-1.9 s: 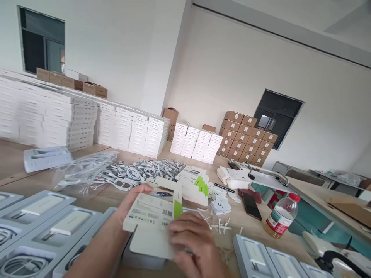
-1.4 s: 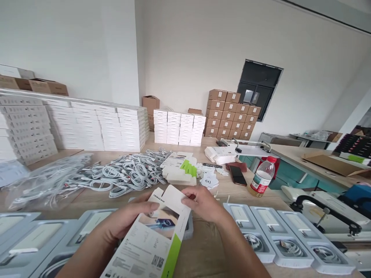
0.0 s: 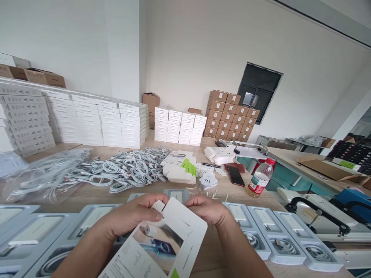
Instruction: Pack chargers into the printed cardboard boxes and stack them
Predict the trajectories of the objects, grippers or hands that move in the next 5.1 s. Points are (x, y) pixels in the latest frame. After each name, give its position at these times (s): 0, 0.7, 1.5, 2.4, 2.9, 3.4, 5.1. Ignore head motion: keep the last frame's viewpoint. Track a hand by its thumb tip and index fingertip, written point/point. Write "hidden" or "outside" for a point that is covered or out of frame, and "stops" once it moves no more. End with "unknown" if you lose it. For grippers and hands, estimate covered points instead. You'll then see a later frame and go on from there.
white and green printed cardboard box: (158, 247) (152, 252) (154, 254) (160, 249) (181, 242) (185, 230) (164, 251)
left hand: (164, 217)/(169, 210) (163, 221)/(169, 216) (165, 223)/(171, 218) (166, 225)/(171, 217) (172, 236)/(187, 219) (168, 243)/(190, 222) (176, 209)/(178, 221)
right hand: (184, 212)/(180, 214) (183, 222)/(180, 224) (181, 227)/(185, 220) (184, 221)/(184, 221) (218, 183)/(217, 183) unknown

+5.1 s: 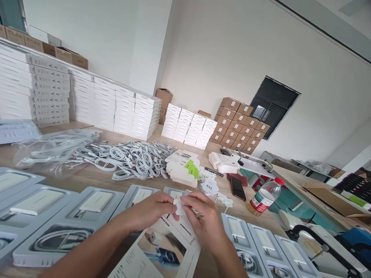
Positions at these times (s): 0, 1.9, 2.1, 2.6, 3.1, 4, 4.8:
white and green printed cardboard box: (159, 251) (164, 243) (166, 239) (159, 240) (157, 238) (166, 233) (162, 224)
small white hang tab: (180, 205) (187, 196) (183, 197) hidden hidden hidden hidden
left hand: (177, 209)/(177, 222) (173, 201)/(175, 196) (170, 202)/(176, 192) (168, 200)/(170, 195) (168, 197)/(169, 195) (177, 197)/(179, 193) (165, 176)/(185, 188)
right hand: (187, 206)/(177, 200) (196, 194)/(192, 196) (195, 197)/(189, 197) (193, 203)/(184, 201) (190, 204)/(180, 204) (189, 199)/(192, 186) (204, 190)/(204, 190)

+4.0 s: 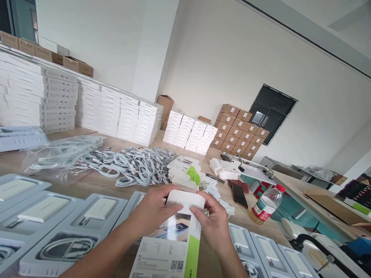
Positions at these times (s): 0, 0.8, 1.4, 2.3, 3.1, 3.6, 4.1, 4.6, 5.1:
white and green printed cardboard box: (171, 241) (168, 231) (170, 235) (178, 214) (171, 236) (171, 238) (171, 240) (171, 235) (169, 232)
small white hang tab: hidden hidden (190, 186) hidden hidden hidden hidden (194, 197) (192, 191)
left hand: (181, 204)/(183, 200) (170, 183)/(189, 195) unknown
right hand: (192, 207)/(196, 193) (208, 197)/(208, 197) (200, 199)/(196, 205) (199, 197)/(194, 190) (201, 197)/(198, 193) (202, 199)/(201, 204) (196, 205)/(198, 207) (199, 201)/(193, 200) (201, 197)/(196, 192)

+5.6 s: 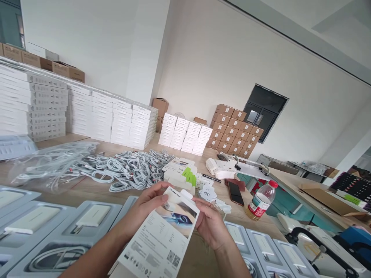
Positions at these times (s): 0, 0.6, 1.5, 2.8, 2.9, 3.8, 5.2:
white and green printed cardboard box: (161, 236) (160, 243) (171, 212) (171, 186) (173, 187) (164, 172) (178, 188)
plastic tray with charger and cable: hidden hidden hidden (170, 225) (170, 225) (171, 221) (207, 185)
small white hang tab: (186, 195) (185, 204) hidden hidden hidden (136, 172) (153, 189)
small printed paper leaflet: hidden hidden (206, 192) (195, 193) (187, 191) hidden hidden
left hand: (169, 194)/(172, 188) (172, 203)/(176, 195) (160, 179)/(156, 180) (152, 181)/(152, 182) (153, 182)/(154, 182) (145, 179)/(147, 176) (172, 199)/(169, 189)
right hand: (197, 203)/(193, 198) (187, 209)/(181, 205) (203, 196)/(202, 195) (203, 194)/(199, 192) (202, 194)/(197, 187) (179, 229)/(175, 201) (208, 190)/(215, 181)

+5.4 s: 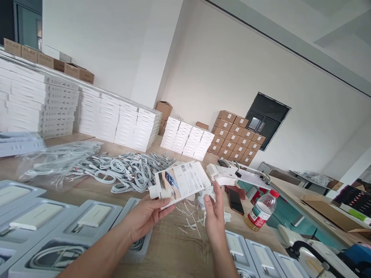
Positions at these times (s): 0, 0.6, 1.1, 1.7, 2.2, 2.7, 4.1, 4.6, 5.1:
white and green printed cardboard box: (180, 182) (177, 219) (166, 233) (164, 245) (164, 247) (162, 239) outside outside outside
small white hang tab: (153, 192) (163, 261) hidden hidden hidden hidden hidden hidden hidden
left hand: (173, 200)/(170, 187) (173, 196)/(171, 180) (172, 197)/(174, 192) (176, 209)/(179, 205) (176, 211)/(179, 195) (171, 198)/(172, 193) outside outside outside
right hand: (207, 195)/(214, 184) (200, 201)/(204, 184) (199, 198)/(192, 199) (195, 204)/(195, 212) (186, 213)/(187, 214) (191, 211)/(183, 200) unknown

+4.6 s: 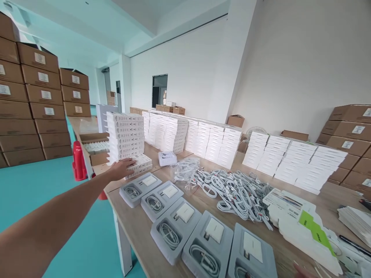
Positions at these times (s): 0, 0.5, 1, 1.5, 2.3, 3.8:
white and green printed cardboard box: (138, 162) (153, 158) (153, 158) (153, 158) hidden hidden
white and green printed cardboard box: (301, 230) (301, 230) (301, 230) (293, 204) outside outside
left hand: (134, 171)/(135, 161) (147, 161)/(146, 154) (303, 229)/(300, 236) (274, 218)/(276, 223) (302, 249)/(304, 235) outside/(330, 277)

